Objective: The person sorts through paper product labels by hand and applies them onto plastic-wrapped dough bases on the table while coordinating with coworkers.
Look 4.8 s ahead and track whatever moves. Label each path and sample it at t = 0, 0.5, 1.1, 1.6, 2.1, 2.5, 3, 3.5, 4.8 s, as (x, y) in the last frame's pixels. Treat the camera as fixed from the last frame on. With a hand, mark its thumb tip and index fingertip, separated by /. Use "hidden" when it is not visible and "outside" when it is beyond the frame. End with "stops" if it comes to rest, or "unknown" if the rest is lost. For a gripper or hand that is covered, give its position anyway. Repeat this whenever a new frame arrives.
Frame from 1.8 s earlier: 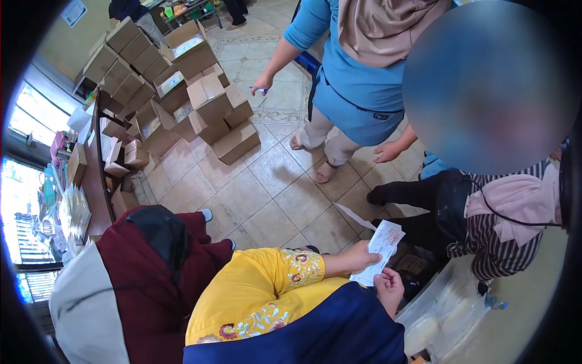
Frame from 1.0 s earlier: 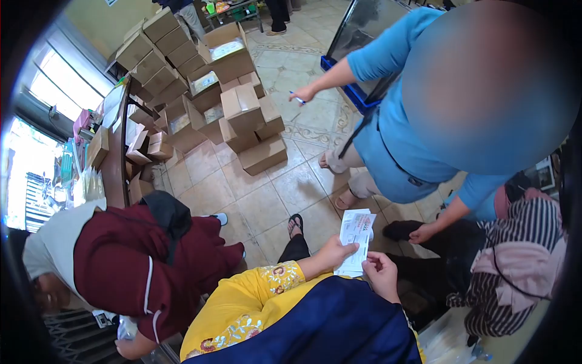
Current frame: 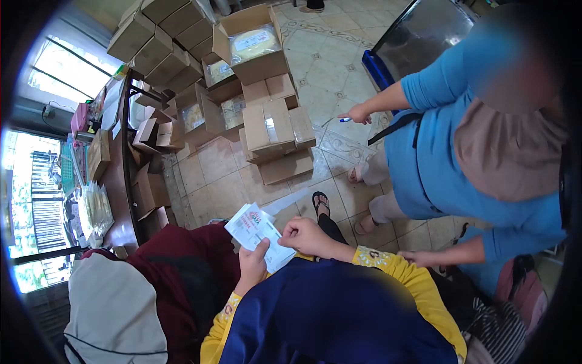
stack of white printed product labels: (260, 237) (238, 209) (235, 207) (236, 208) (232, 215) (233, 223) (234, 236) (233, 255) (228, 236)
long white sticker strip: (286, 200) (258, 164) (266, 157) (257, 161) (254, 169) (270, 174) (258, 178) (276, 208) (260, 199)
left hand: (268, 240)/(266, 227) (249, 210)/(242, 201) (247, 207)/(239, 199) (246, 209)/(238, 200) (244, 217)/(237, 209) (245, 224)/(238, 218) (245, 237)/(237, 229) (244, 258)/(236, 248) (237, 237)/(228, 224)
right hand: (280, 243)/(287, 240) (258, 205)/(264, 203) (257, 201)/(262, 199) (257, 201)/(261, 198) (249, 208)/(250, 206) (248, 215)/(251, 212) (247, 228)/(249, 225) (245, 250)/(248, 245) (284, 165)/(298, 139)

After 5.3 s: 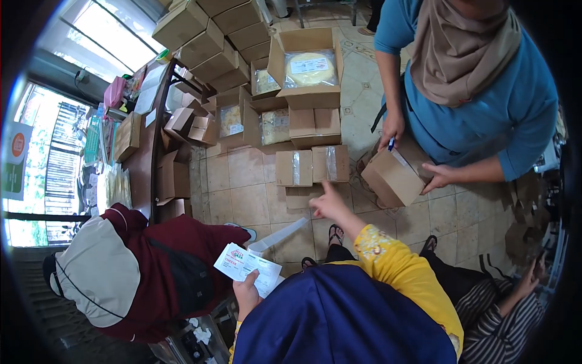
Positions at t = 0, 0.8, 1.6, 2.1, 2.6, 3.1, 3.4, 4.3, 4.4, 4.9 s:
stack of white printed product labels: (248, 269) (248, 273) (250, 272) (248, 277) (248, 295) hidden hidden hidden hidden (297, 361)
long white sticker strip: (277, 237) (274, 227) (271, 246) (264, 256) (268, 272) hidden hidden hidden hidden (310, 316)
left hand: (256, 273)/(249, 261) (257, 275)/(249, 265) (258, 275)/(249, 265) (255, 281)/(248, 269) (257, 299)/(248, 288) unknown
right hand: (312, 204)/(326, 181) (315, 197)/(328, 185) (318, 215)/(317, 217) (263, 225)/(259, 221) (316, 258)/(318, 260) unknown

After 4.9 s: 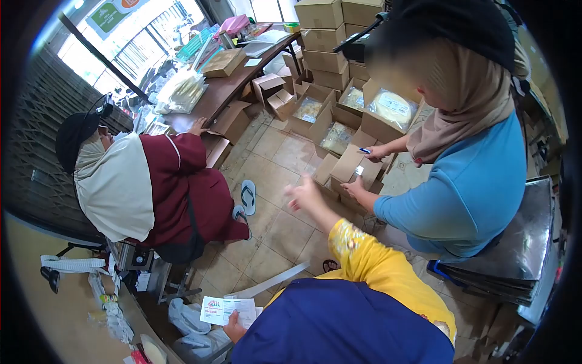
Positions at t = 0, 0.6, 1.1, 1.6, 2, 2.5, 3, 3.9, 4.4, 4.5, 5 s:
stack of white printed product labels: (229, 312) (227, 306) (225, 316) (193, 315) (168, 328) (167, 346) (150, 339) (148, 338) outside outside outside
long white sticker strip: (271, 282) (249, 278) (251, 288) (219, 297) (170, 311) (162, 334) (145, 327) (141, 328) (154, 360) outside outside
left hand: (236, 312)/(230, 305) (235, 306)/(231, 299) (229, 314)/(226, 307) (196, 314)/(195, 308) (168, 328)/(168, 320) (167, 348)/(164, 338) (148, 340)/(147, 330) (148, 336)/(146, 333) outside outside outside
right hand: (288, 188)/(300, 175) (312, 331)/(200, 321) outside outside (168, 303)/(164, 303) (167, 333)/(165, 334) (146, 324)/(143, 325) (145, 332)/(145, 328) (154, 348)/(155, 348) (156, 340)/(156, 339) (157, 340)/(157, 338)

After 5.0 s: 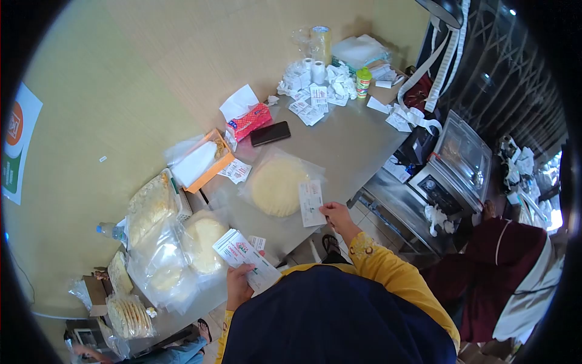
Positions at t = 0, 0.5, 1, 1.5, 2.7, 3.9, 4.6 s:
stack of white printed product labels: (246, 260) (244, 251) (244, 242) (255, 225) (316, 227) (434, 340) (435, 347)
long white sticker strip: (257, 244) (253, 236) (252, 225) (266, 209) (342, 224) (433, 346) (432, 358)
single white product label: (311, 203) (274, 188) (274, 186) (330, 144) (363, 134) stops
plastic-wrapped round dough base: (280, 187) (280, 187) (283, 180) (345, 143) (369, 142) stops
left hand: (252, 268)/(250, 249) (251, 258)/(244, 243) (248, 249)/(243, 234) (259, 230)/(257, 215) (310, 237)/(323, 214) (428, 347)/(432, 337) (429, 355)/(433, 344)
right hand: (320, 209)/(322, 209) (278, 192)/(278, 191) (299, 189)/(291, 187) (355, 133)/(348, 131) (344, 228)/(344, 220) (433, 350)/(436, 345) outside/(438, 360)

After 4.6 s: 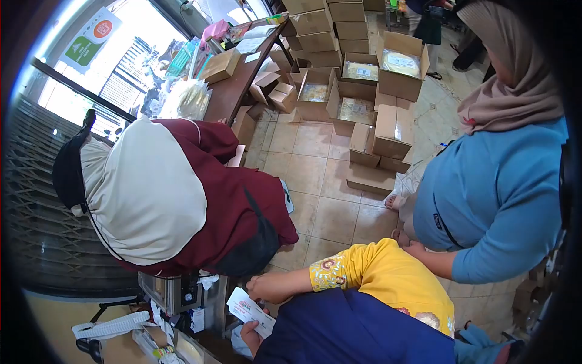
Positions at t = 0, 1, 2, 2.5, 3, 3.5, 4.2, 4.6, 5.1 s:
stack of white printed product labels: (250, 311) (249, 307) (245, 315) (232, 336) (232, 342) (235, 330) (248, 303) (253, 306) (241, 308)
long white sticker strip: (262, 306) (281, 276) (253, 298) (237, 321) (244, 315) (252, 310) (288, 279) (278, 289) (237, 289)
left hand: (254, 324)/(253, 306) (257, 318)/(251, 295) (251, 325)/(246, 306) (235, 344)/(230, 319) (236, 351)/(234, 328) (238, 338)/(231, 314) (246, 304)/(249, 291) (250, 306)/(256, 295) (220, 321)/(231, 293)
right hand: (268, 299)/(258, 300) (398, 152)/(406, 135) (252, 296)/(250, 289) (240, 318)/(234, 317) (242, 333)/(235, 333) (270, 296)/(271, 293) (385, 150)/(389, 147) (363, 176)/(363, 169) (255, 280)/(254, 278)

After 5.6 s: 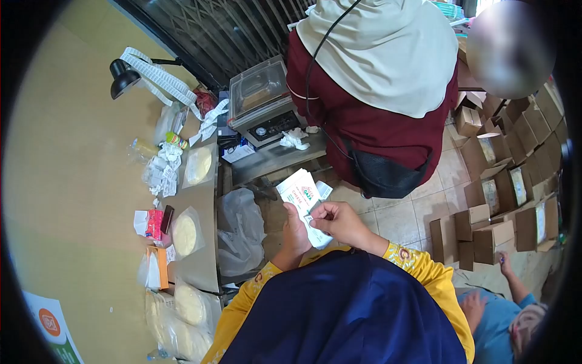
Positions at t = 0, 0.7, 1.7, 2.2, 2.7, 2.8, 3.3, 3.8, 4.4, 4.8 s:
stack of white printed product labels: (304, 206) (323, 198) (227, 240) (186, 260) (176, 245) (173, 238) (169, 234) (162, 235) (167, 244) (173, 257)
long white sticker strip: (324, 190) (341, 194) (230, 223) (183, 247) hidden hidden hidden hidden hidden (184, 233)
single white product label: hidden hidden hidden hidden (182, 234) (178, 226) (174, 217) (170, 219) (173, 227) (188, 203)
left hand: (281, 205)/(310, 187) (307, 201)/(319, 195) (231, 240)/(231, 229) (188, 257)/(187, 251) (180, 241)/(178, 235) (177, 233)/(176, 228) (173, 225)/(171, 224) (165, 225)/(165, 225) (171, 237)/(168, 236) (175, 255)/(172, 255)
right hand: (312, 224)/(313, 221) (324, 225)/(335, 214) (241, 238)/(239, 231) (196, 260)/(196, 252) (187, 230)/(188, 228) (183, 222)/(184, 220) (177, 211)/(176, 210) (175, 214)/(174, 214) (176, 222)/(177, 223) (190, 201)/(192, 202)

